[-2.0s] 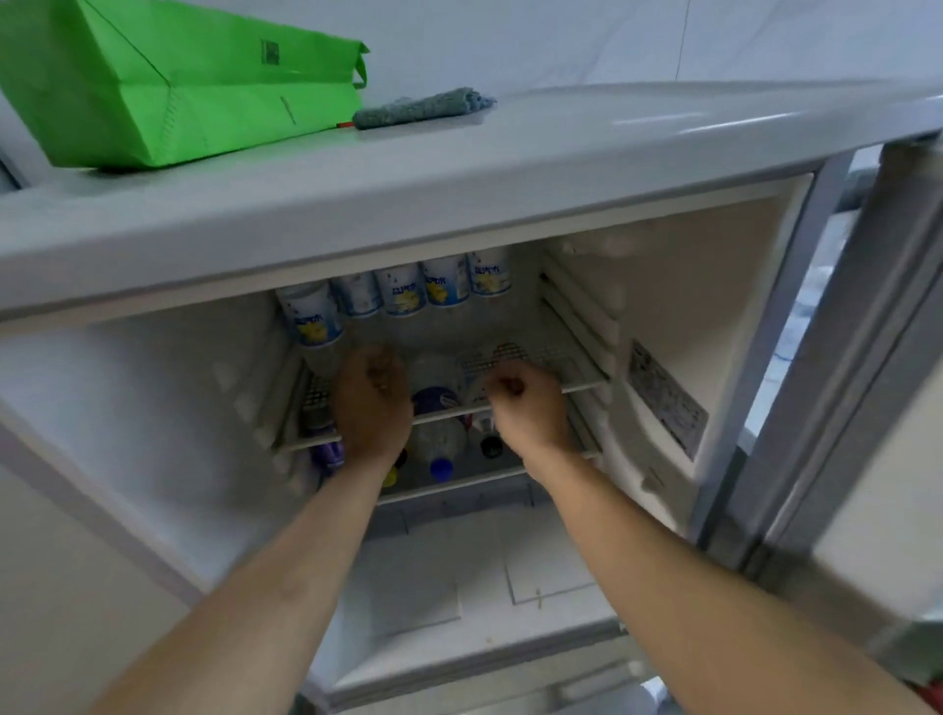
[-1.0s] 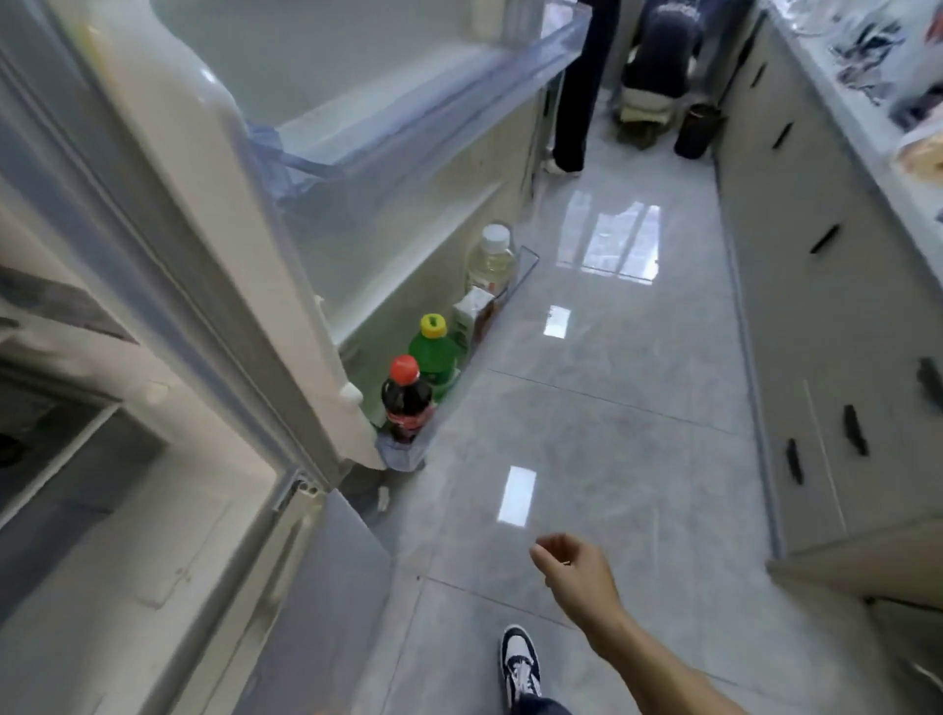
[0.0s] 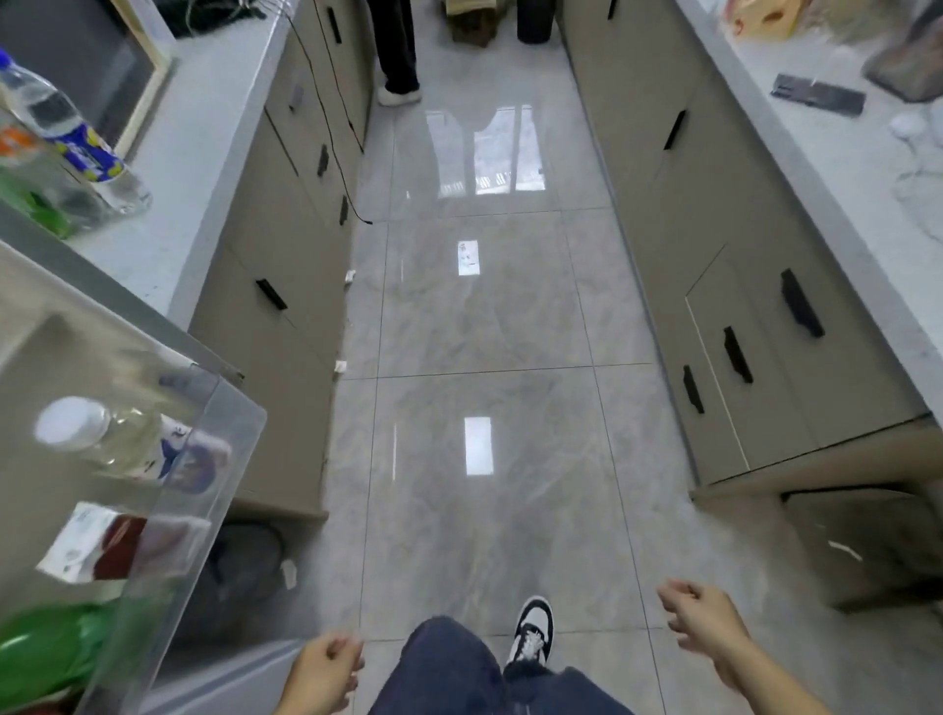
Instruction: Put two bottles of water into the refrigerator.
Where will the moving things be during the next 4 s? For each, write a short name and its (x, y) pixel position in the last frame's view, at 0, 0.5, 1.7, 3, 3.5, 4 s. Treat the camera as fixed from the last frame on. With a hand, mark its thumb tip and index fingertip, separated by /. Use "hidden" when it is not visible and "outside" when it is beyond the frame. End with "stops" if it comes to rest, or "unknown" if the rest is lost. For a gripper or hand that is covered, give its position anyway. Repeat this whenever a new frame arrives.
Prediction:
left hand: (359, 646)/(357, 662) (357, 519)/(359, 516) (380, 364)/(390, 366) outside outside outside
right hand: (659, 595)/(663, 603) (566, 370)/(570, 374) (400, 212)/(406, 212) outside outside outside

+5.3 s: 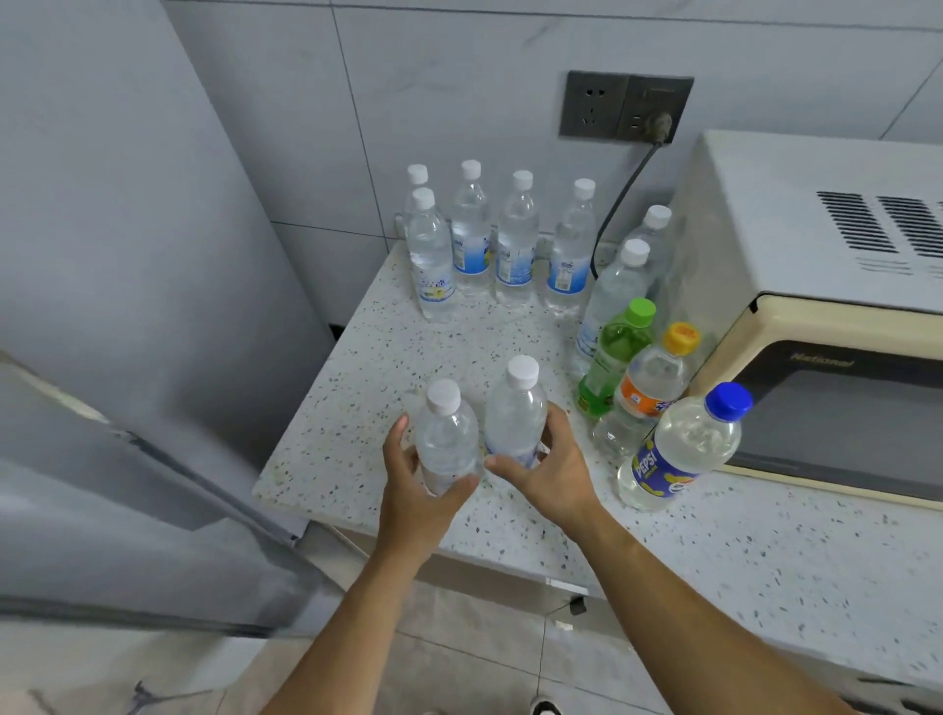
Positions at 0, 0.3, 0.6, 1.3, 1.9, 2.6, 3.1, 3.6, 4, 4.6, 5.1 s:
clear water bottle with pale label: (446, 442) (438, 443) (415, 476) outside outside outside outside outside outside outside outside
clear water bottle with blue and yellow label: (514, 420) (511, 418) (522, 439) outside outside outside outside outside outside outside outside
left hand: (484, 480)/(410, 416) (488, 466)/(434, 426) (476, 496)/(418, 468) outside outside outside outside outside outside outside outside
right hand: (485, 461)/(525, 399) (492, 458)/(517, 403) (512, 477)/(526, 430) outside outside outside outside outside outside outside outside

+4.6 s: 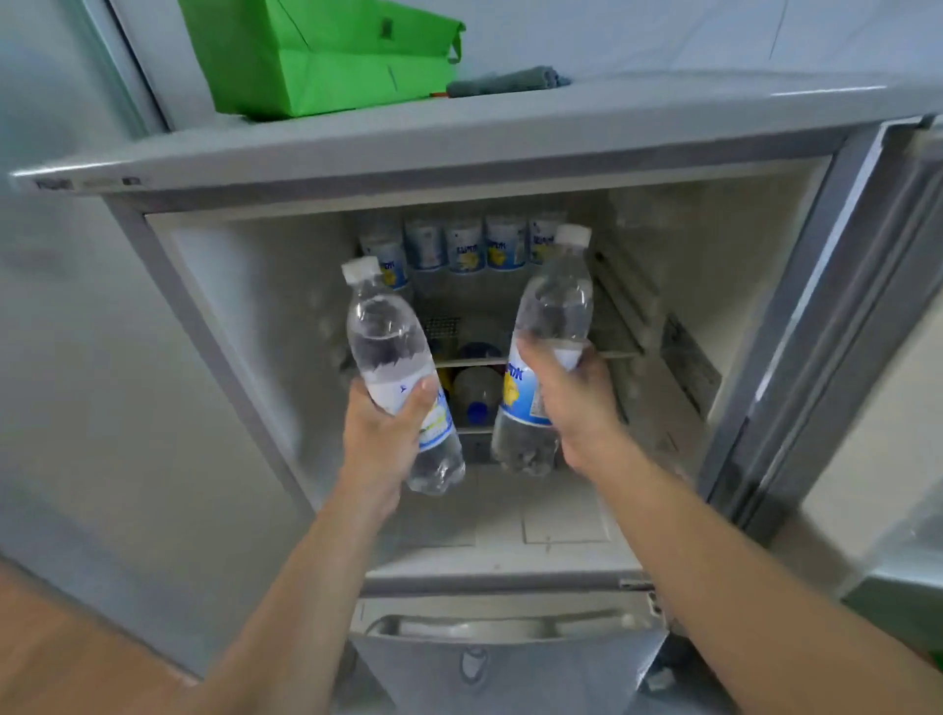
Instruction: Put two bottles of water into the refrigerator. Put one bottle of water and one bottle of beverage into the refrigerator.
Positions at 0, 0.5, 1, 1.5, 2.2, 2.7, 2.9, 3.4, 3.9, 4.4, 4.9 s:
clear water bottle with pale label: (401, 377) (432, 269) (429, 270) (426, 263) (420, 261) (416, 260) (416, 260) hidden hidden hidden hidden
clear water bottle with blue and yellow label: (542, 354) (508, 272) (493, 268) (491, 271) (465, 263) (464, 263) (464, 263) (464, 263) hidden hidden hidden
left hand: (432, 380)/(408, 369) (459, 275)/(431, 259) (451, 289)/(421, 259) (449, 285)/(416, 265) (443, 291)/(411, 269) (427, 288)/(439, 286) (433, 293)/(443, 299) (664, 546)/(642, 604) outside outside outside
right hand: (514, 342)/(523, 343) (474, 259)/(524, 245) (458, 280)/(503, 253) (468, 300)/(500, 281) (461, 299)/(487, 277) (474, 302)/(475, 295) (498, 324)/(497, 338) (804, 688)/outside outside unknown

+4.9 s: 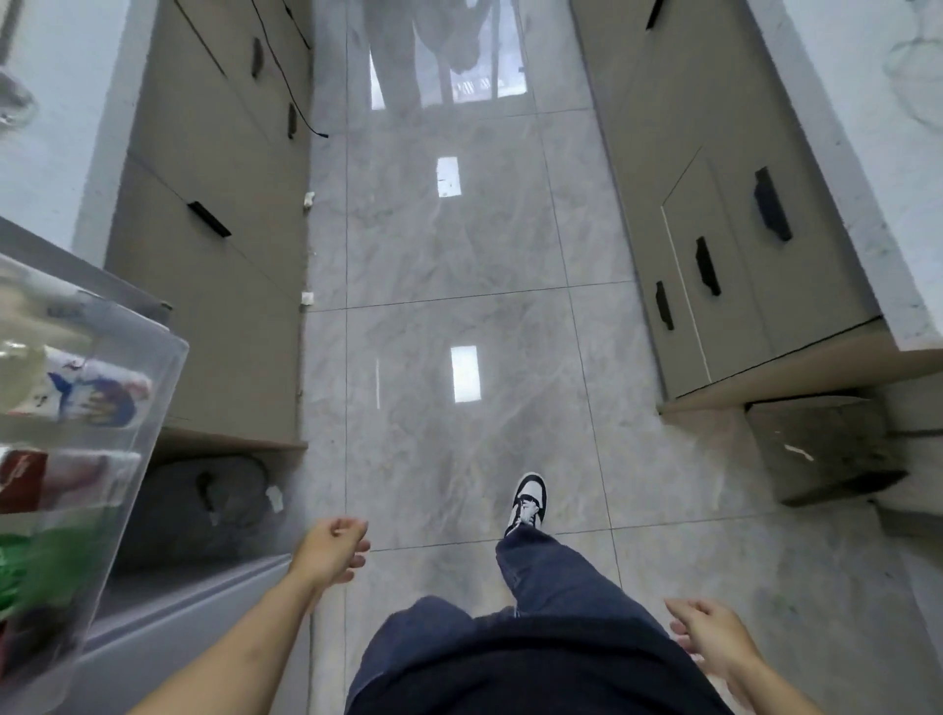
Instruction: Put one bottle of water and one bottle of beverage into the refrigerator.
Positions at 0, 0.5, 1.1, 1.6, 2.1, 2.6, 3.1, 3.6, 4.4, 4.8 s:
left hand: (363, 525)/(364, 534) (369, 487)/(371, 501) (312, 251)/(318, 259) (297, 272)/(307, 276) (279, 242)/(282, 233) outside outside outside outside outside
right hand: (666, 608)/(668, 619) (592, 307)/(597, 319) (524, 201)/(537, 204) (421, 110)/(431, 108) (279, 100)/(287, 99) outside/(12, 66) outside outside outside outside

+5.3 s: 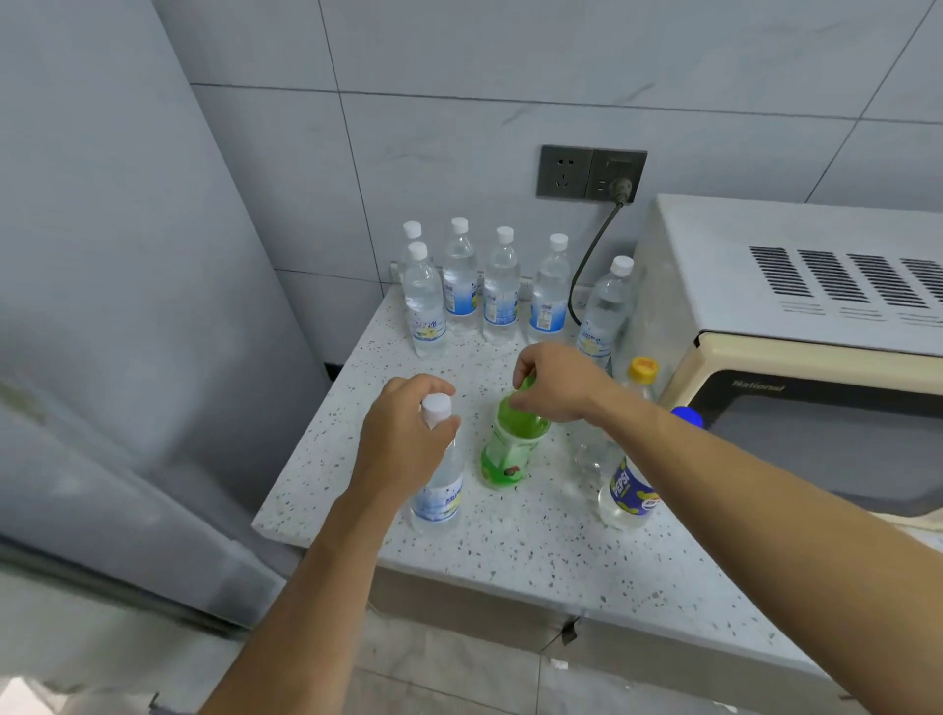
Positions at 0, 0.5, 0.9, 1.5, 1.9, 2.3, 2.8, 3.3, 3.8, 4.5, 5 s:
clear water bottle with pale lemon label: (438, 472) (429, 483) (424, 494) outside outside outside outside outside outside outside outside
green tea bottle with green cap: (514, 436) (519, 463) (524, 481) outside outside outside outside outside outside outside (60, 160)
left hand: (455, 417)/(451, 391) (464, 508)/(424, 456) (455, 532)/(429, 493) outside outside outside outside outside outside outside outside
right hand: (514, 397)/(518, 387) (492, 482)/(525, 431) (496, 502)/(525, 459) outside/(523, 701) outside outside outside outside outside outside (35, 147)/(90, 143)

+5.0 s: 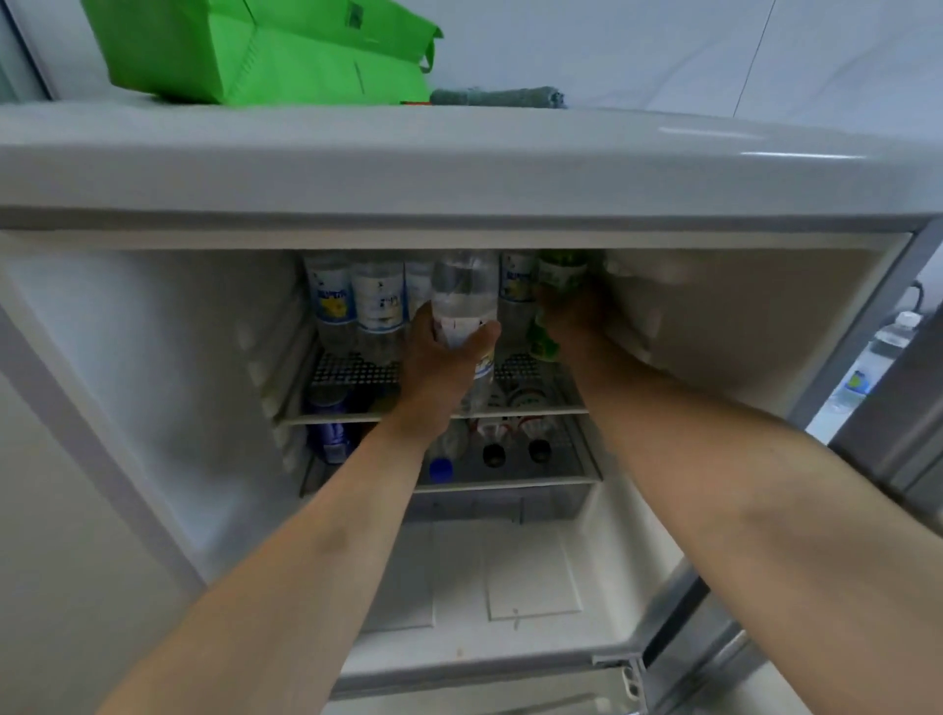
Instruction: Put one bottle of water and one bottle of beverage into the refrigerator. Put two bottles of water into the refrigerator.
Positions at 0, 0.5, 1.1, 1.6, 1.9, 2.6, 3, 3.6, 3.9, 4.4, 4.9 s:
clear water bottle with pale lemon label: (466, 321) (477, 315) (491, 313) (483, 300) (480, 300) (477, 298) (477, 298) (477, 298) hidden hidden hidden
left hand: (492, 327)/(467, 300) (503, 328)/(475, 299) (498, 358)/(479, 317) (455, 378)/(469, 339) (440, 372)/(440, 333) (400, 436)/(401, 390) (426, 529)/(437, 505) outside outside outside outside
right hand: (532, 284)/(571, 274) (543, 303)/(564, 295) (477, 341)/(498, 318) (464, 339)/(487, 319) (460, 342)/(490, 314) (476, 352)/(490, 331) (519, 499)/(538, 467) outside outside unknown

